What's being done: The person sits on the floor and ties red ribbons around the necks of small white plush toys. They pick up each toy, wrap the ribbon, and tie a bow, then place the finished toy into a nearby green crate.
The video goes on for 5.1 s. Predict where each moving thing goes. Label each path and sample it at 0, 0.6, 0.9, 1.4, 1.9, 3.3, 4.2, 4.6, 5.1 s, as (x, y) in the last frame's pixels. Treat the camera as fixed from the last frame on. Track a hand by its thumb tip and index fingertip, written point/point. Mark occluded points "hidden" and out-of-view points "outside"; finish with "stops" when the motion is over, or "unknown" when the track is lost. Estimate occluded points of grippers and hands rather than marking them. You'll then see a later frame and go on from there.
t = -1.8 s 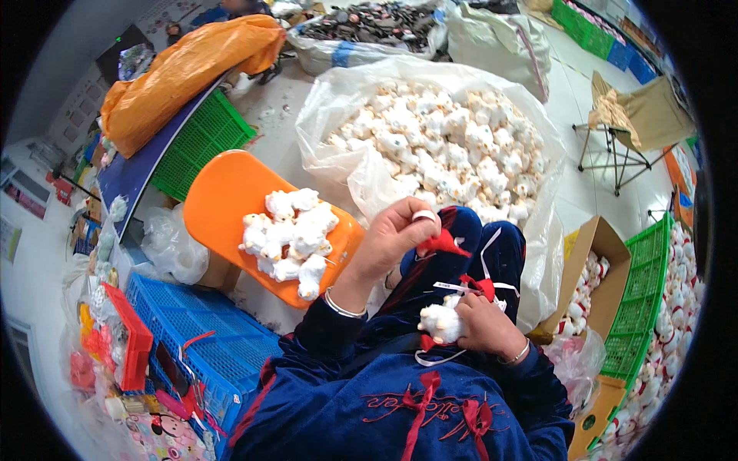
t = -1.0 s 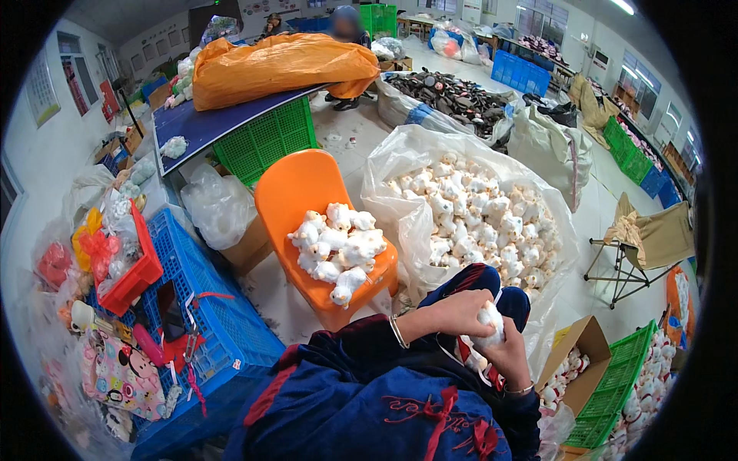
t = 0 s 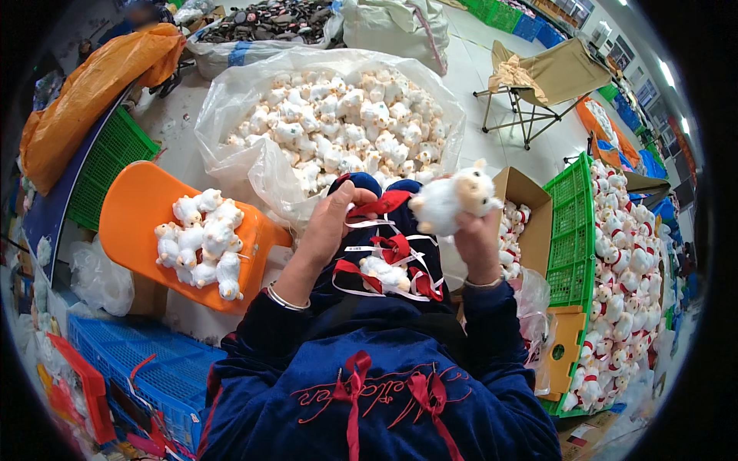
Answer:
small white plush alpaca: (454, 201) (450, 255) (405, 253) (428, 254) (435, 243) (384, 267) (378, 282) (382, 283) (384, 251)
red cloth piece with pale ribbon ties: (381, 205) (383, 221) (386, 222) (396, 224) (400, 206) (389, 236) (402, 275) (403, 259) (405, 240)
left hand: (348, 184)/(375, 198) (364, 209)/(370, 205) (371, 212)/(379, 209) (344, 198)/(353, 197) (375, 224)/(375, 214) (392, 276)/(395, 261) (374, 276)/(383, 267) (379, 282)/(386, 266) (387, 252)/(386, 235)
right hand: (452, 215)/(448, 180) (462, 268)/(427, 221) (415, 277)/(398, 245) (434, 277)/(420, 242) (439, 255)/(426, 208) (409, 255)/(402, 235) (417, 221)/(411, 209) (401, 270)/(392, 260) (414, 237)/(418, 232)

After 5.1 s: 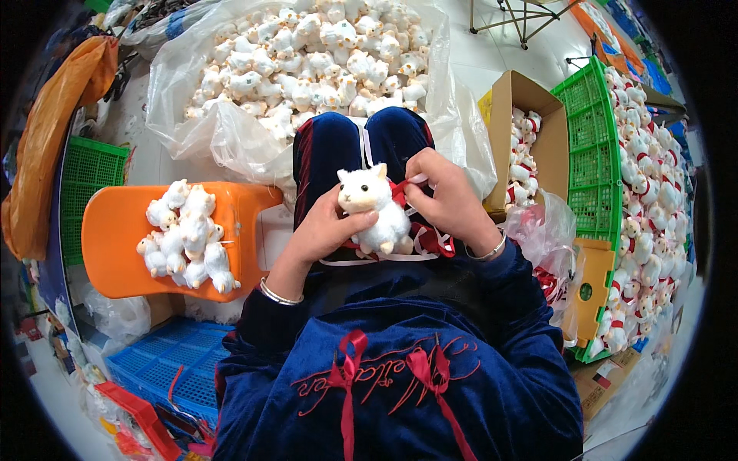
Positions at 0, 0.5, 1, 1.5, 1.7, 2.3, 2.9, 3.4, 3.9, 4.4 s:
small white plush alpaca: (375, 210) (371, 165) (374, 175) (373, 176) (372, 175) (372, 168) (371, 169) (368, 171) (372, 170) (377, 181)
red cloth piece with pale ribbon ties: (398, 191) (395, 161) (399, 171) (395, 170) (352, 177) (373, 162) (357, 168) (354, 175) (370, 162) hidden
left hand: (377, 214)/(374, 187) (379, 163)/(370, 155) (364, 170)/(357, 171) (355, 185)/(353, 188) (350, 178)/(349, 178) (366, 165)/(358, 165) (359, 169)/(345, 162) (357, 178)/(352, 180) (373, 161)/(368, 163) (372, 166)/(369, 160)
right hand: (409, 186)/(413, 179) (402, 158)/(403, 161) (378, 183)/(395, 170) (377, 187)/(393, 170) (376, 188)/(394, 171) (378, 166)/(391, 164) (382, 162)/(391, 165) (379, 164)/(390, 167) (383, 162)/(389, 162) (355, 159)/(356, 157)

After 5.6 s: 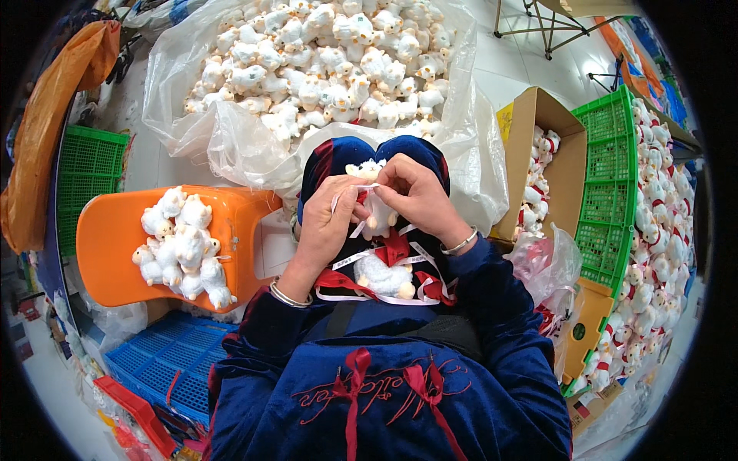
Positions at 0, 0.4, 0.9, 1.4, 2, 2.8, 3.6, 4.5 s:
red cloth piece with pale ribbon ties: (364, 194) (365, 200) (367, 201) (362, 197) (361, 201) (380, 194) stops
left hand: (352, 189)/(366, 184) (356, 197)/(370, 196) (355, 200)/(368, 199) (344, 195)/(353, 194) (323, 200)/(319, 183) (371, 198)/(368, 191) (369, 188)/(367, 182) (373, 198)/(370, 191)
right hand: (378, 189)/(381, 185) (375, 185)/(367, 184) (382, 196)/(381, 190) (409, 148)/(399, 170) (379, 203)/(387, 188) (391, 185)/(398, 187) (384, 200)/(384, 199) (389, 193)/(392, 192)

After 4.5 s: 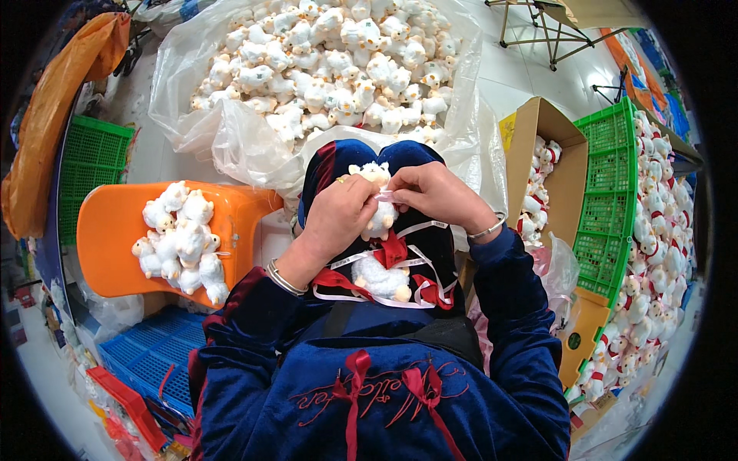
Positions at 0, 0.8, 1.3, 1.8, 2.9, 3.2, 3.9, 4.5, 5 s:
red cloth piece with pale ribbon ties: (383, 196) (380, 198) (377, 198) (383, 190) (366, 202) (367, 204) (368, 207) (368, 207) (377, 205)
left hand: (373, 200)/(371, 194) (371, 193)/(367, 189) (373, 189)/(367, 190) (380, 193)/(375, 189) (356, 208)/(351, 212) (364, 205)/(360, 209) (365, 206)/(362, 218) (349, 188)/(363, 211) (378, 200)/(376, 211)
right hand: (390, 196)/(392, 195) (384, 207)/(386, 211) (377, 191)/(388, 187) (379, 192)/(383, 187) (379, 195)/(390, 186) (377, 210)/(384, 193) (368, 213)/(370, 196) (377, 204)/(378, 193) (377, 203)/(381, 197)

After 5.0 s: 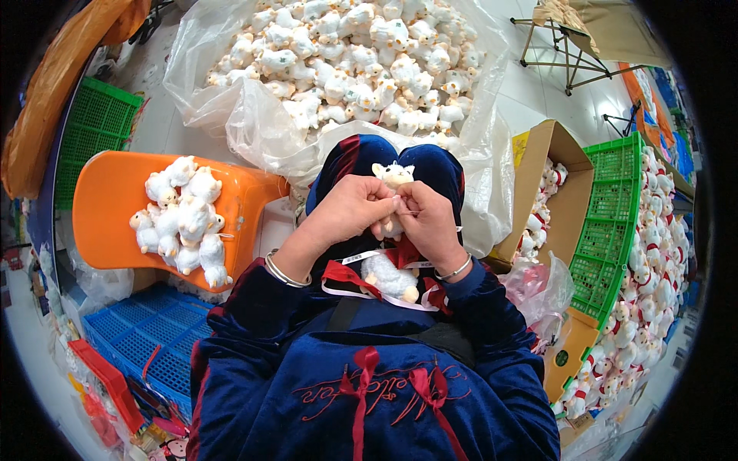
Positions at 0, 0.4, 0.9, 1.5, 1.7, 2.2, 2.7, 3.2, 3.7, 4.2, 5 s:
red cloth piece with pale ribbon ties: (395, 204) (398, 195) (400, 195) (404, 194) (405, 194) (408, 194) (409, 201) (410, 195) stops
left hand: (398, 199)/(394, 210) (397, 197)/(394, 207) (399, 198)/(397, 198) (406, 199)/(407, 194) (405, 199)/(406, 196) stops
right hand: (395, 202)/(399, 196) (400, 199)/(405, 196) (407, 193)/(407, 195) (412, 188)/(409, 196) (414, 186)/(411, 194) (419, 196)/(425, 199) (420, 207)/(420, 211) (414, 201)/(408, 194) (415, 198)/(418, 192) (413, 195)/(414, 193) (407, 184)/(415, 186)

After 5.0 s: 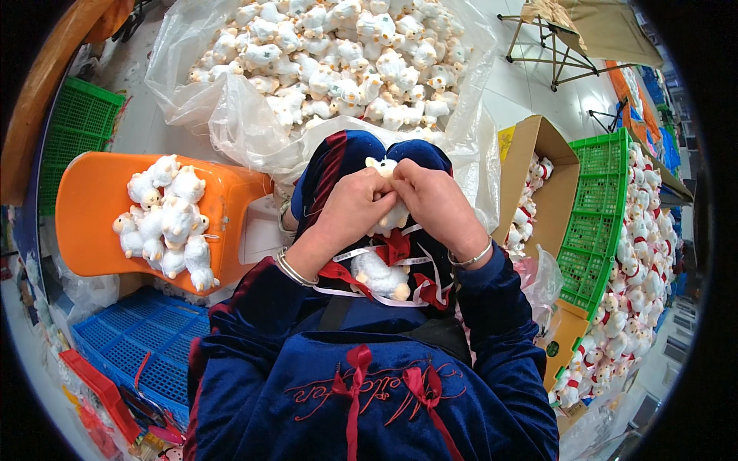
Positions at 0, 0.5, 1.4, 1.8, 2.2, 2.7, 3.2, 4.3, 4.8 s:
left hand: (393, 196)/(391, 194) (391, 190)/(389, 193) (391, 187)/(385, 193) (387, 188)/(387, 189) (387, 194)/(393, 184) (388, 193)/(384, 191) (384, 195)/(375, 191) (380, 188)/(375, 191) (389, 196)/(380, 203)
right hand: (396, 180)/(405, 182) (398, 196)/(397, 191) (398, 196)/(403, 192) (399, 195)/(402, 189) (397, 197)/(401, 189) (398, 198)/(400, 190) (406, 197)/(407, 189) (405, 190)/(408, 197) (406, 205)/(407, 207)

